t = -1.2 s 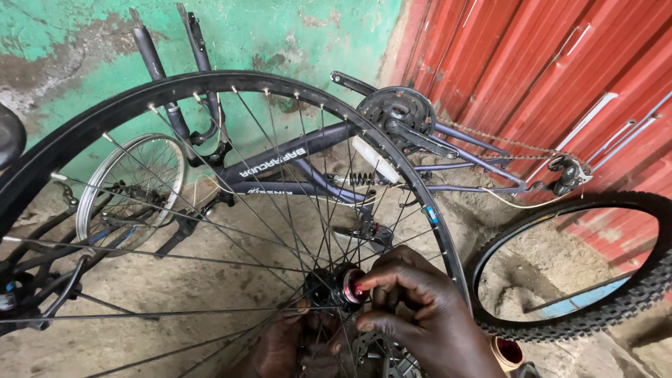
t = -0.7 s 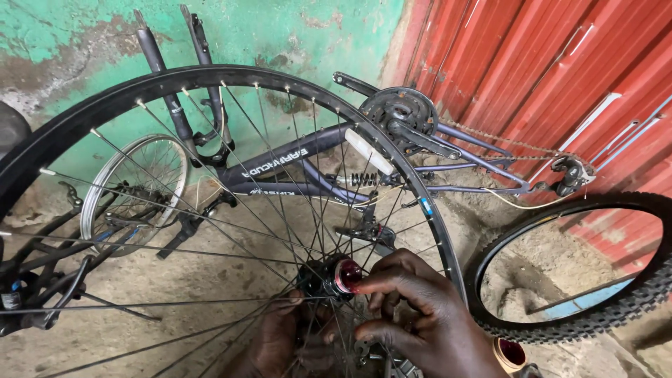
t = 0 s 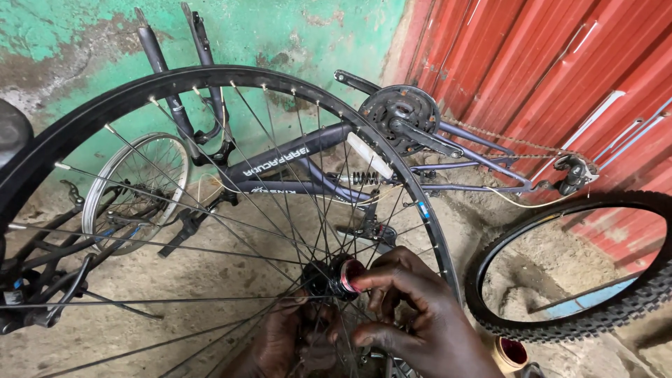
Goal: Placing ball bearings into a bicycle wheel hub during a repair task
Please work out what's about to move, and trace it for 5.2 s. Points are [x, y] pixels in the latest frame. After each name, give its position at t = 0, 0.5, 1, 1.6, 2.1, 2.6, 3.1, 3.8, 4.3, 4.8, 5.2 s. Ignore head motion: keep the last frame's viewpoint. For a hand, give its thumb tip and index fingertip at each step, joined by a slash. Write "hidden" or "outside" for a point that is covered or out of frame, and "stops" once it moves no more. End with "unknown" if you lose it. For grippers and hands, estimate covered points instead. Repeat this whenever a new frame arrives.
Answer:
black-rimmed spoked bicycle wheel: [331, 278] [326, 270] [339, 278] [355, 275] [343, 276] [344, 283] [310, 316] [302, 285] [327, 270] [317, 279] [346, 264]
left hand: [306, 293]/[329, 326] [306, 287]/[334, 328] [285, 302]/[303, 300] [210, 228]/[212, 267] [209, 240]/[202, 267] [220, 238]/[216, 256] [227, 236]/[227, 252] [179, 183]/[224, 195] [194, 192]/[216, 197] [198, 193]/[218, 205] [279, 240]/[277, 249]
right hand: [350, 338]/[356, 289] [352, 307]/[385, 275] [380, 292]/[394, 286] [384, 270]/[395, 273] [368, 288]/[378, 287] [375, 271]/[381, 280] [346, 297]/[338, 309] [345, 298]/[341, 287] [377, 294]/[367, 297] [372, 303]/[351, 294] [392, 291]/[381, 302]

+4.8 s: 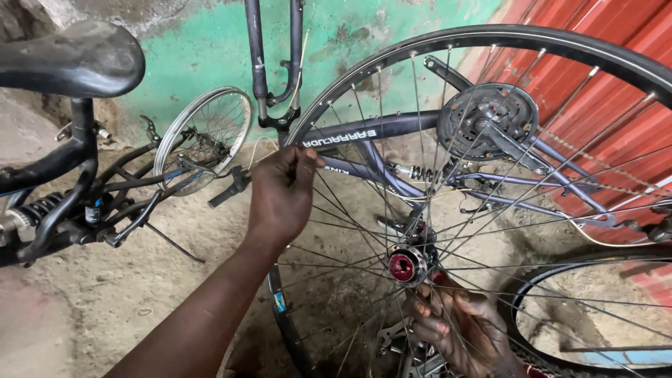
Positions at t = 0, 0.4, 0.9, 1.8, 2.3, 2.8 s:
black-rimmed spoked bicycle wheel: [412, 260] [430, 252] [451, 238] [414, 202] [413, 198] [428, 214]
left hand: [313, 150]/[325, 166] [385, 214]/[371, 222] [423, 257]/[401, 260] [410, 244]/[368, 239] [401, 243]/[348, 251] [412, 254]/[376, 226]
right hand: [459, 297]/[436, 283] [480, 291]/[463, 299] [495, 283]/[465, 283] [502, 262]/[502, 248] [597, 271]/[654, 283] [431, 281]/[461, 255]

